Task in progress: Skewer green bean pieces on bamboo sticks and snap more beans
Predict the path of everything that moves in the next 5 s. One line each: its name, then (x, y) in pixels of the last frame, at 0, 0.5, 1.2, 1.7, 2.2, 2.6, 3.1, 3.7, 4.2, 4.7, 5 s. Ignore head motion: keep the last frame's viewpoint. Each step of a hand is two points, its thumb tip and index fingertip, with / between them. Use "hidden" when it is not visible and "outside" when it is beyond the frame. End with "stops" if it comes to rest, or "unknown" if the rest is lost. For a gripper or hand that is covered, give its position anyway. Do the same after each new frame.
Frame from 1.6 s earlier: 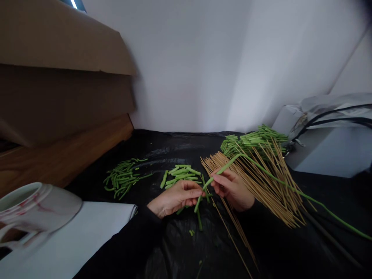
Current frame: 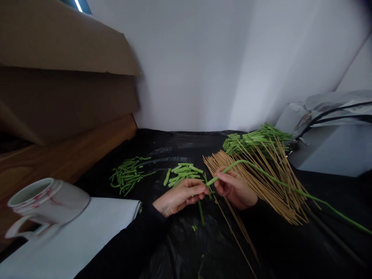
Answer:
long green bean: (269, 175) (276, 182) (274, 188) (274, 187) (274, 198) (263, 222) (258, 198) (260, 184) (262, 185) (266, 184) (261, 187)
handful of snapped bean pieces: hidden hidden hidden hidden (196, 186) (183, 177) (192, 184) (192, 194) (193, 186) (195, 187) (182, 172)
left hand: (207, 187)/(207, 194) (193, 170)/(192, 177) (208, 191)/(206, 201) (207, 189)/(204, 192) (198, 175)/(195, 180) (187, 164)/(188, 169) (206, 182)/(204, 189) (206, 189)/(212, 198) (207, 192)/(206, 196) (200, 176)/(194, 181) (185, 162)/(182, 169)
right hand: (216, 174)/(217, 177) (205, 187)/(205, 184) (215, 177)/(216, 179) (217, 175)/(214, 177) (210, 179)/(205, 174) (196, 203)/(193, 201) (204, 188)/(203, 188) (216, 174)/(216, 177) (218, 173)/(217, 176) (214, 177)/(215, 176) (208, 184)/(210, 185)

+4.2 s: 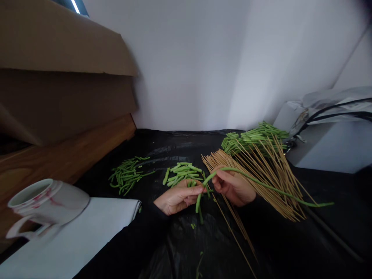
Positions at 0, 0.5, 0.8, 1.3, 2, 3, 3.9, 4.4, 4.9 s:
long green bean: (259, 182) (263, 182) (258, 184) (252, 181) (254, 179) (250, 180) (235, 170) (238, 170) (239, 177)
handful of snapped bean pieces: (191, 184) (193, 186) (181, 171) (189, 195) (189, 188) (187, 186) (186, 198) (188, 194) (188, 188)
left hand: (205, 190)/(204, 194) (198, 174)/(192, 180) (183, 161)/(180, 168) (204, 181)/(205, 190) (205, 185)/(200, 185) (192, 169)/(192, 175) (207, 189)/(206, 198) (208, 189)/(205, 194) (193, 169)/(191, 175)
right hand: (216, 172)/(215, 175) (212, 176)/(212, 175) (206, 182)/(208, 183) (208, 181)/(209, 185) (214, 176)/(215, 176) (210, 183)/(209, 180) (215, 178)/(217, 178) (213, 176)/(215, 178) (209, 179)/(207, 177)

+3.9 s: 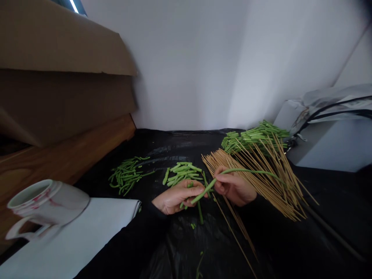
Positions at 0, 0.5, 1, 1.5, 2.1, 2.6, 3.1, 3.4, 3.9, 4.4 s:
long green bean: (235, 170) (238, 170) (239, 176) (220, 180) (213, 177) (229, 182) (219, 179) (220, 175) (227, 176) (231, 173)
handful of snapped bean pieces: (185, 198) (188, 194) (187, 188) (185, 203) (186, 198) (177, 180) (184, 204) (184, 204) (184, 188) (180, 183)
left hand: (206, 189)/(206, 198) (208, 189)/(205, 193) (193, 169)/(191, 175) (203, 179)/(201, 190) (206, 189)/(202, 189) (183, 162)/(183, 168) (206, 188)/(202, 196) (207, 192)/(206, 201) (194, 169)/(192, 176) (184, 163)/(186, 168)
right hand: (215, 178)/(217, 178) (213, 176)/(215, 178) (208, 178)/(206, 177) (203, 188)/(205, 188) (214, 174)/(217, 175) (206, 186)/(206, 185) (206, 186)/(209, 185) (210, 180)/(213, 182) stops

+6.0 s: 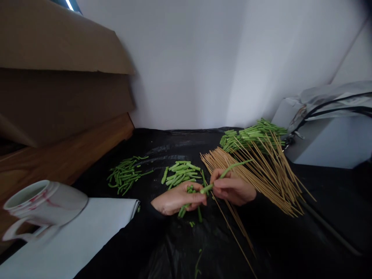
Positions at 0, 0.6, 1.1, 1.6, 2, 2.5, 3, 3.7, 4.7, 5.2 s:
long green bean: (226, 171) (221, 171) (211, 168) (221, 168) (222, 167) (220, 171) (219, 167) (207, 180) (200, 175) (202, 169)
handful of snapped bean pieces: (185, 203) (185, 200) (186, 199) (184, 187) hidden hidden hidden hidden hidden hidden
left hand: (208, 199)/(205, 205) (209, 194)/(207, 199) (208, 188)/(207, 195) (194, 170)/(198, 174) (192, 171)/(194, 168) (202, 183)/(203, 179) (204, 183)/(202, 190) (206, 187)/(204, 195) (189, 167)/(190, 175) (176, 161)/(174, 168)
right hand: (214, 182)/(215, 183) (202, 184)/(206, 189) (202, 182)/(207, 187) (209, 173)/(207, 176) (205, 178)/(207, 176) (205, 178)/(207, 178) (212, 169)/(211, 172) (208, 175)/(208, 177) (206, 179)/(204, 177) (209, 173)/(209, 173)

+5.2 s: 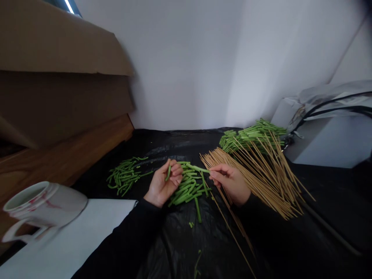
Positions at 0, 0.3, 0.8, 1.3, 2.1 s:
long green bean: (201, 170) (199, 179) (201, 182) (201, 182) hidden
left hand: (176, 161)/(174, 168) (197, 175)/(194, 175) (202, 187)/(205, 184) (202, 182)/(200, 184) (199, 179)/(202, 174)
right hand: (208, 174)/(208, 174) (203, 181)/(201, 175) (204, 184)/(201, 188) (204, 179)/(206, 188) (206, 177)/(200, 170)

